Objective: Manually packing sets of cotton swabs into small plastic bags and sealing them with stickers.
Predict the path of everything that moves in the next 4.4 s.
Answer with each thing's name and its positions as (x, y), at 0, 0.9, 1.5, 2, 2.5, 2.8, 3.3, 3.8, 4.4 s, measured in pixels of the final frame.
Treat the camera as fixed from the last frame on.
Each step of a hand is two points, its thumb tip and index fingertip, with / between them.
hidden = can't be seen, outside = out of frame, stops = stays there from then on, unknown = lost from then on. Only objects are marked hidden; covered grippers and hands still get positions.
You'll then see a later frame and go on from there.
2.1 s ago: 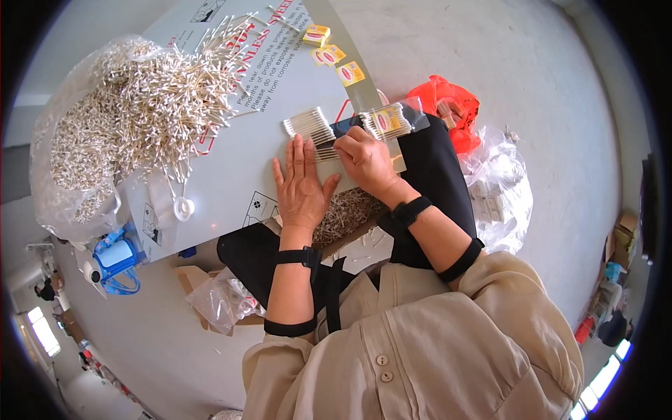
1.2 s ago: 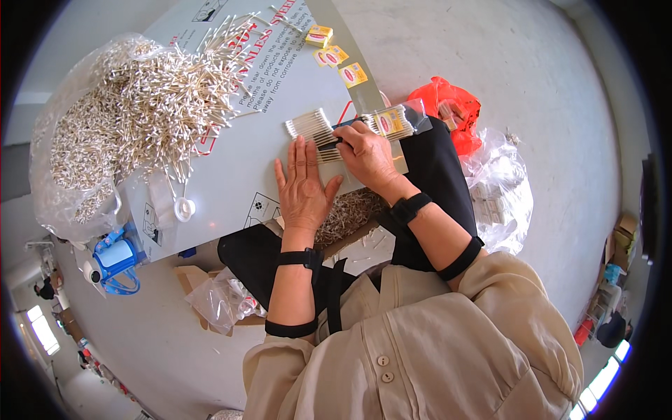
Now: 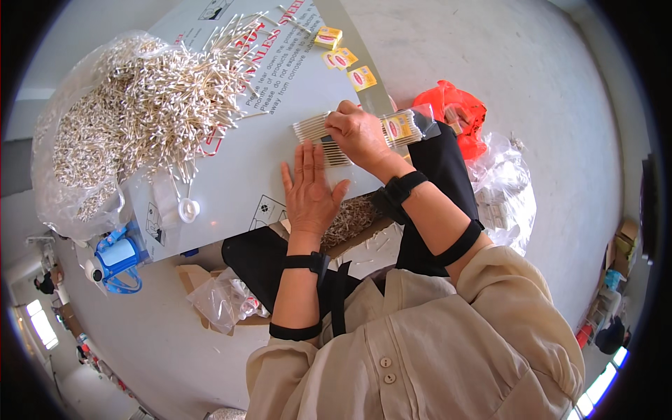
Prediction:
bunch of cotton swabs: (329, 153) (329, 154) (327, 153) (331, 150) (348, 141) (364, 134) (367, 136) (374, 134) (385, 132)
right hand: (331, 127)/(332, 127) (344, 148)/(335, 135) (352, 163)/(336, 145) (388, 144)/(389, 106) unknown

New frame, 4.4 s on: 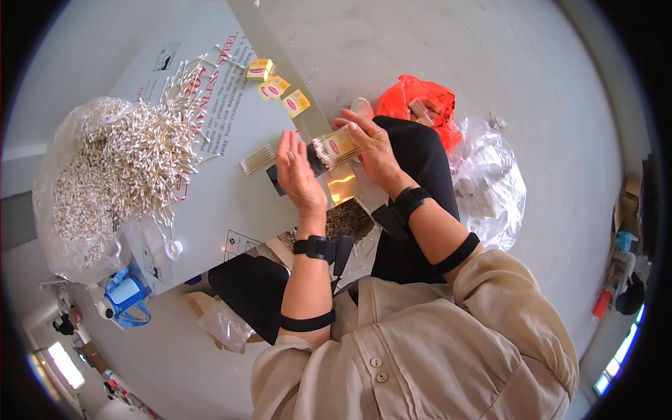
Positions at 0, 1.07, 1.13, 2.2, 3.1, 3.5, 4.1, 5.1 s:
row of cotton swabs: (258, 160) (258, 160) (261, 157) (267, 179) (267, 179) (266, 181) (270, 180) (267, 157)
small handful of cotton swabs: hidden hidden hidden (198, 158) (258, 154) (244, 169) (246, 169) hidden
left hand: (285, 152)/(283, 131) (266, 165)/(252, 142) (272, 164)/(258, 142) (216, 168)/(198, 155) (254, 162)/(250, 156) (237, 185)/(228, 168) (216, 185)/(212, 184) (277, 169)/(247, 142)
right hand: (351, 122)/(339, 113) (296, 151)/(282, 133) (287, 159)/(268, 139) (289, 189)/(274, 173) (286, 190)/(271, 173) (263, 169)/(249, 147) (262, 161)/(250, 150) (272, 135)/(264, 125)

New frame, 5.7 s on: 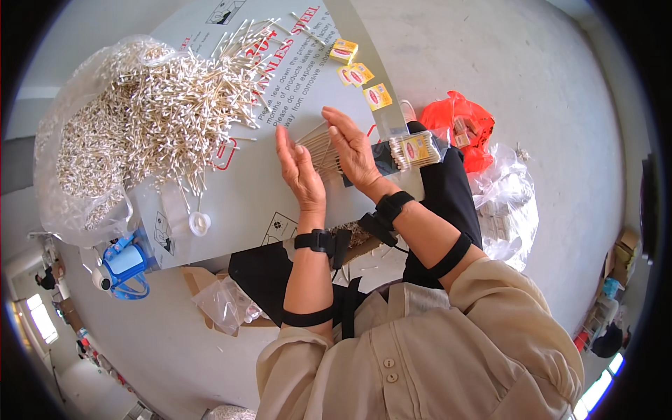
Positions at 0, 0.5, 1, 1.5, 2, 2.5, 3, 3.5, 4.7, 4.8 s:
row of cotton swabs: (320, 151) (324, 150) (322, 153) (331, 154) (332, 156) (327, 165) (329, 159) stops
left hand: (297, 146)/(275, 129) (315, 168)/(314, 159) (294, 133)/(292, 133) (338, 163)/(315, 132) (343, 170)/(314, 137) (299, 155)/(280, 135) (358, 200)/(339, 159) (355, 195)/(333, 156) unknown
right hand: (333, 127)/(327, 113) (343, 123)/(332, 114) (342, 122)/(331, 117) (359, 125)/(348, 117) (359, 133)/(349, 123) (348, 135)/(338, 121) (365, 142)/(351, 132) (364, 143)/(352, 135) (347, 154)/(351, 150) (348, 156)/(351, 152)

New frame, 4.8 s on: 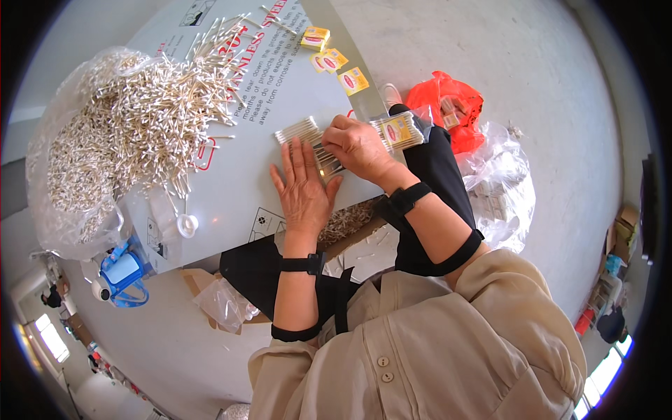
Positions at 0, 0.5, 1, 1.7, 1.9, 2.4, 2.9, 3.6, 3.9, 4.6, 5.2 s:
right hand: (329, 145)/(332, 140) (327, 135)/(333, 133) (343, 133)/(340, 127) (334, 128)/(326, 116) (331, 140)/(326, 131) (330, 126)/(329, 122) (321, 124)/(315, 107) (329, 131)/(324, 112) (338, 129)/(334, 113) (349, 165)/(344, 160) (344, 163)/(345, 162)

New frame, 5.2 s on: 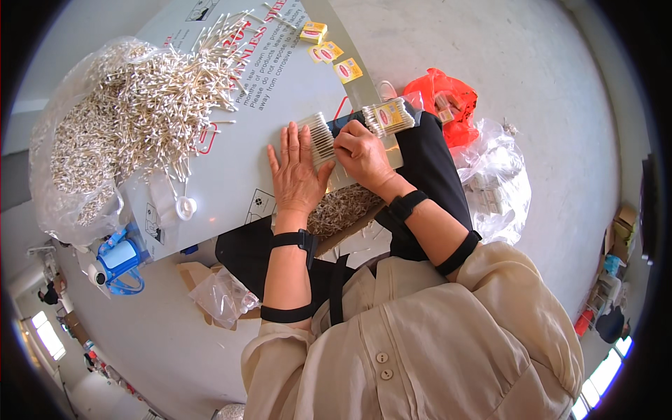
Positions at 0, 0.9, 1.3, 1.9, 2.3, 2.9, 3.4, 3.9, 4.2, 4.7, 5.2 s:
pair of cotton swabs: hidden hidden hidden hidden hidden hidden (300, 120) (292, 102) stops
right hand: (338, 148)/(339, 148) (338, 150)/(337, 146) (336, 143)/(334, 140) (334, 141)/(331, 138) (333, 141)/(331, 137) (327, 129)/(327, 128) (314, 120)/(316, 118) (319, 114)/(315, 105) (341, 157)/(325, 137) (340, 156)/(326, 134) (342, 170)/(327, 133)

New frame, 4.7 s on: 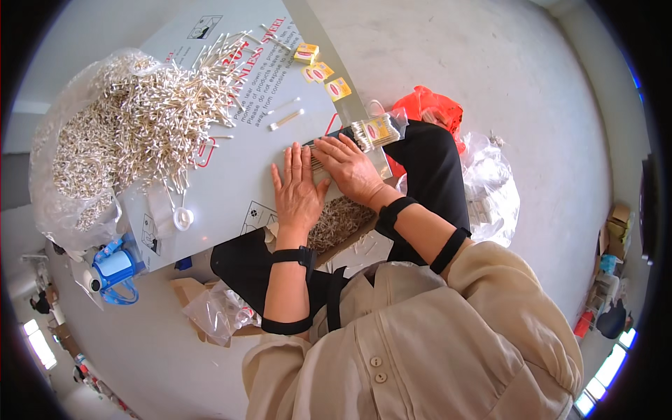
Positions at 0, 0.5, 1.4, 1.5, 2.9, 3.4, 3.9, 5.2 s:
row of cotton swabs: (310, 159) (310, 157) (343, 143) (345, 142) (349, 141) (347, 144) (345, 142) (358, 138)
left hand: (326, 179)/(305, 147) (328, 180)/(304, 147) (362, 157)/(328, 132) (364, 156)/(330, 132) (340, 138)/(317, 118) (358, 158)/(338, 115) (350, 144)/(318, 115) (350, 141)/(324, 127)
right hand: (331, 170)/(318, 150) (334, 183)/(320, 148) (364, 157)/(366, 120) (364, 157)/(366, 120) (388, 117)/(387, 102) (381, 118)/(369, 113) (379, 119)/(368, 112) (381, 127)/(381, 118)

